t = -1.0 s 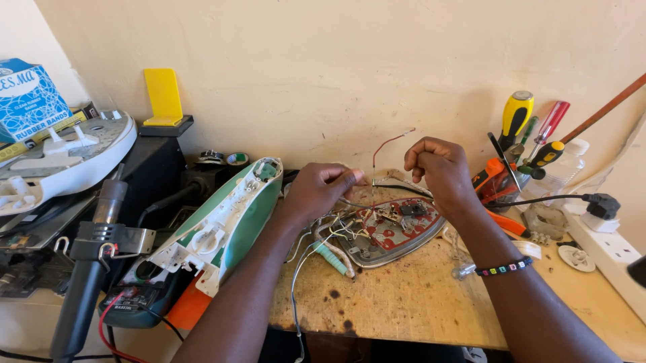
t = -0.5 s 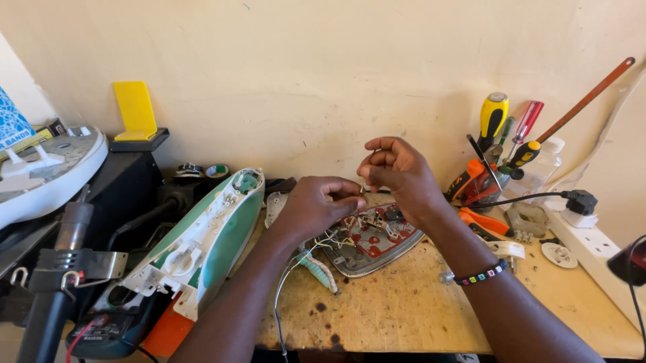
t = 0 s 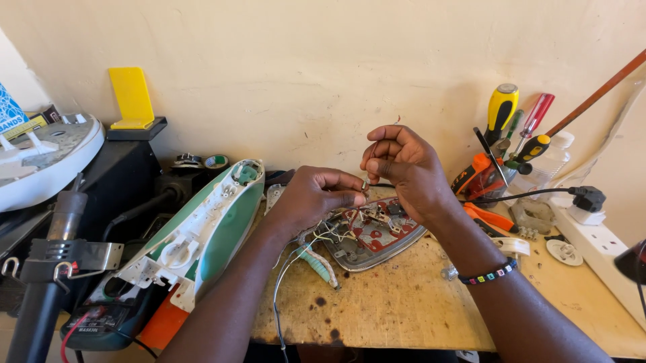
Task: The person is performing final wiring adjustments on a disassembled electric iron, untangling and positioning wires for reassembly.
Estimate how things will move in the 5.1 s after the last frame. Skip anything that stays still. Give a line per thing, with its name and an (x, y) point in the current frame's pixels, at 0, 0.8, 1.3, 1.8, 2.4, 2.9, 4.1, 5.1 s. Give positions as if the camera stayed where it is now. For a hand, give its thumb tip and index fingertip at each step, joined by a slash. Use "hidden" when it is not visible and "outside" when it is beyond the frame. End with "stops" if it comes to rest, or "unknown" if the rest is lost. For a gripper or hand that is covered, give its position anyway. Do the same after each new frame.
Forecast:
thin red wire with metal connector: (367, 173) (367, 175) (360, 168) (333, 161) (365, 161) (374, 171) (368, 168) (369, 169)
left hand: (363, 201)/(365, 188) (359, 201)/(367, 190) (357, 197)/(363, 189) (344, 188)/(350, 179) (345, 192)/(356, 180) (351, 200)/(353, 184) (360, 208)/(360, 198) (354, 204)/(354, 194)
right hand: (368, 165)/(372, 136) (365, 165)/(369, 135) (356, 164)/(357, 139) (373, 165)/(366, 156) (358, 168)/(356, 173) (367, 176)/(365, 171) (366, 173)/(363, 159) (363, 175)/(362, 169)

